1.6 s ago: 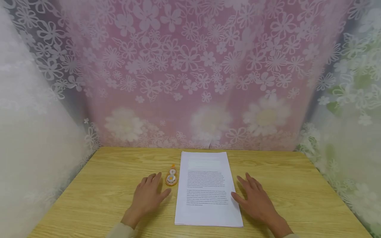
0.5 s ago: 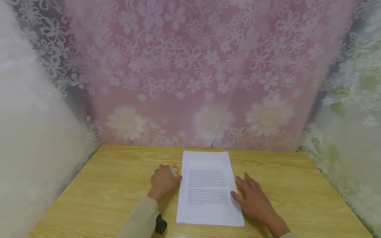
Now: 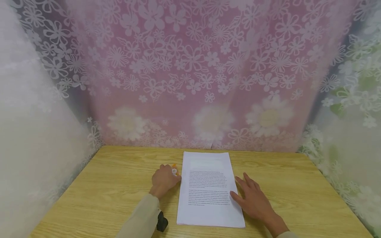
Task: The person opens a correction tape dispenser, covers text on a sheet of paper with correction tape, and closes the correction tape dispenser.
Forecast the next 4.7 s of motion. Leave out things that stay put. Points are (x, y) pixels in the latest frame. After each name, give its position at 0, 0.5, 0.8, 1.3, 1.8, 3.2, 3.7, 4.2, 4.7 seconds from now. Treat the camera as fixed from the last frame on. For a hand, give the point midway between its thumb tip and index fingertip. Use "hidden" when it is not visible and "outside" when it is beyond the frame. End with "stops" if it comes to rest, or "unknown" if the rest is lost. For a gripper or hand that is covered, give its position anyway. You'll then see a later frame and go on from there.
orange correction tape dispenser: (174, 171) (174, 168) (178, 160) (185, 160) (201, 162) (216, 163) (218, 162) (221, 165) (227, 172)
left hand: (179, 175) (179, 172) (184, 164) (189, 154) (201, 156) (212, 168) (212, 168) (214, 172) (220, 180)
right hand: (236, 184) (234, 174) (231, 167) (214, 164) (209, 163) (220, 158) (222, 157) (227, 160) (231, 167)

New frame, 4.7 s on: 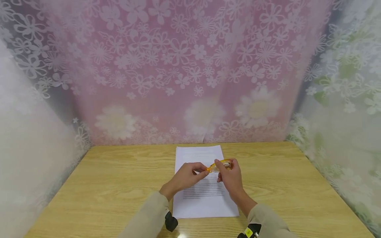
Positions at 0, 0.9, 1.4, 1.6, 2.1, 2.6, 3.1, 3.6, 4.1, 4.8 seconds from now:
orange correction tape dispenser: (218, 165) (213, 165) (212, 161) (211, 160) (208, 160) (199, 158) (195, 158) (195, 158) (196, 157) (192, 159)
left hand: (212, 173) (208, 175) (191, 168) (188, 168) (188, 169) (188, 171) unknown
right hand: (223, 160) (218, 159) (217, 155) (216, 154) (212, 155) (202, 153) (197, 153) (197, 153) (197, 153) (193, 155)

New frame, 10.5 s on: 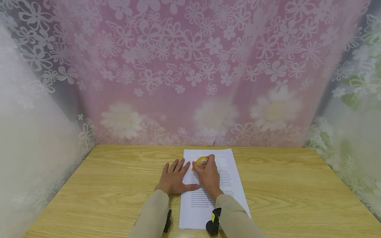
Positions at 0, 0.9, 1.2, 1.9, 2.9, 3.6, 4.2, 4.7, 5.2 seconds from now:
orange correction tape dispenser: (202, 162) (200, 162) (201, 161) (201, 162) (203, 161) (205, 161) (207, 162) (209, 162) (210, 162)
right hand: (203, 160) (202, 159) (202, 159) (203, 159) (204, 160) (206, 160) (208, 161) (210, 161) (211, 161)

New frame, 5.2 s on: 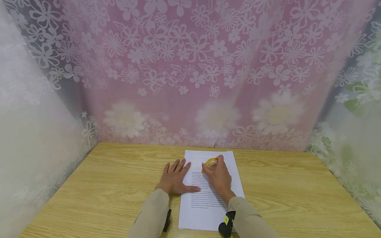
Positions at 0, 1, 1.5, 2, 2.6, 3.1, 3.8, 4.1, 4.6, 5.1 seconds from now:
orange correction tape dispenser: (211, 163) (215, 164) (219, 164) (216, 164) (215, 163) (218, 163) (222, 163) (223, 162) (226, 162) (230, 163)
right hand: (212, 162) (215, 162) (219, 161) (216, 160) (215, 161) (219, 161) (223, 161) (224, 161) (226, 161) (230, 162)

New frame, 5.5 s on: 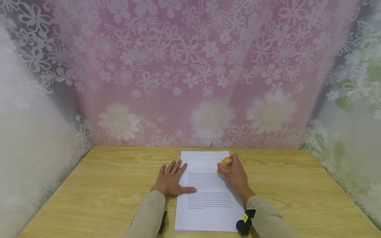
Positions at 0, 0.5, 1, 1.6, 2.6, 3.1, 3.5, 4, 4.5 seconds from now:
orange correction tape dispenser: (226, 163) (228, 163) (230, 163) (230, 163) (202, 161) (198, 163) stops
right hand: (226, 161) (228, 162) (229, 161) (230, 161) (203, 158) (198, 160) stops

